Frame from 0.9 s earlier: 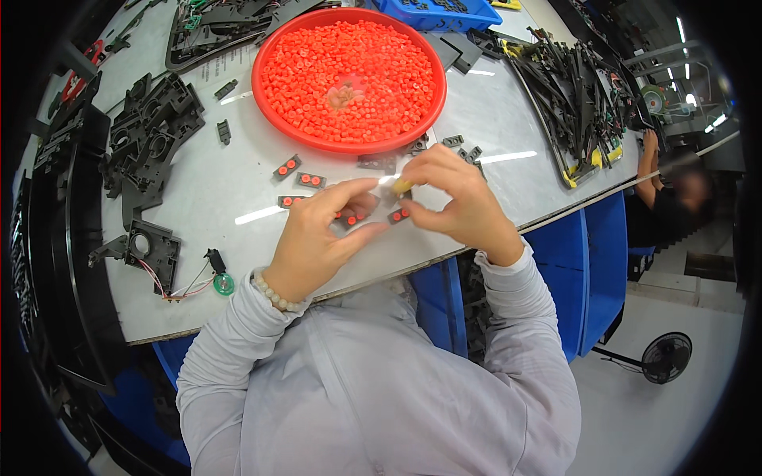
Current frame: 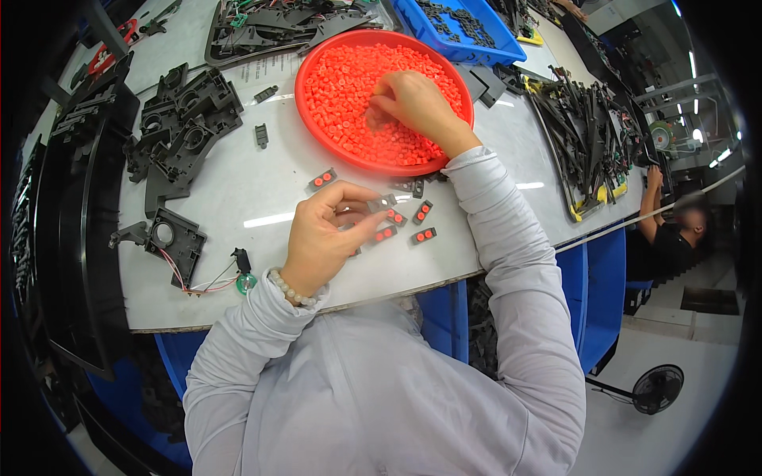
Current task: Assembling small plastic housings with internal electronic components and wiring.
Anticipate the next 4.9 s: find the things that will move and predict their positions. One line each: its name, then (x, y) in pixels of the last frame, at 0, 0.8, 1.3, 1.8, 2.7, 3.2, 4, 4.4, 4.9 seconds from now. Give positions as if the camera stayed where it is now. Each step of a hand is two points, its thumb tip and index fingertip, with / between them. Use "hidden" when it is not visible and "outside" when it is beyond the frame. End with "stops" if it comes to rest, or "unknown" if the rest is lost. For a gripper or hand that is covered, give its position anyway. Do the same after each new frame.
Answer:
small grey two-hole housing: (381, 203) (373, 199) (370, 197) (367, 190) (368, 197) (366, 199) (442, 215) stops
small red plastic button: hidden hidden hidden (375, 187) hidden hidden hidden (448, 216) (448, 216)
left hand: (377, 218)/(376, 195) (370, 211)/(370, 189) (372, 208)/(370, 186) (368, 206)/(364, 182) (371, 209)/(371, 185) (370, 211)/(373, 190) (383, 226)/(379, 190) (380, 226)/(378, 194) (386, 228)/(384, 196)
right hand: (379, 102)/(385, 101) (394, 209)/(383, 189) (394, 207)/(384, 191) (401, 96)/(400, 89) (385, 199)/(382, 185) (389, 216)/(374, 198) (451, 221)/(447, 211) (475, 176)/(477, 166) (477, 175)/(478, 164)

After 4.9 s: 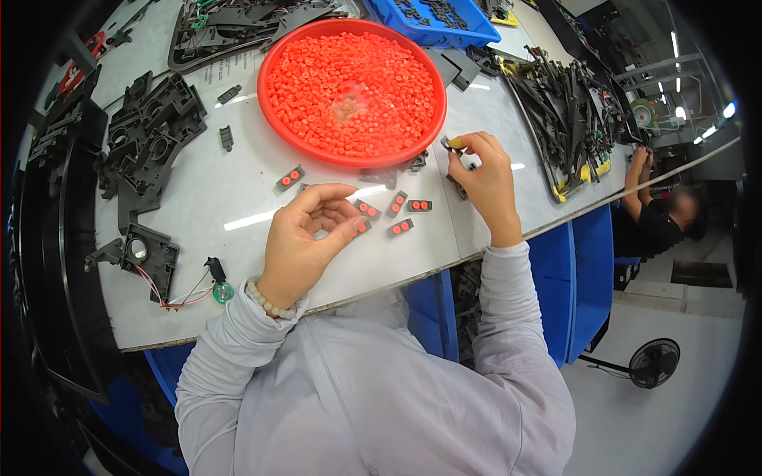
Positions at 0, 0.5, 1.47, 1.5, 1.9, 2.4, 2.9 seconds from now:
small grey two-hole housing: (450, 145) (364, 208) (342, 193) (342, 193) (343, 197) (341, 199) (337, 189)
small red plastic button: hidden hidden (352, 90) (352, 90) (356, 191) (354, 189) (351, 186)
left hand: (359, 223)/(354, 190) (354, 224)/(354, 194) (342, 207)/(338, 186) (342, 206)/(338, 185) (344, 212)/(342, 189) (345, 211)/(342, 192) (344, 206)/(336, 184)
right hand: (452, 160)/(452, 148) (380, 214)/(370, 200) (354, 91)/(354, 86) (355, 98)/(355, 93) (366, 190)/(362, 181) (355, 189)/(348, 178) (351, 89)/(348, 82)

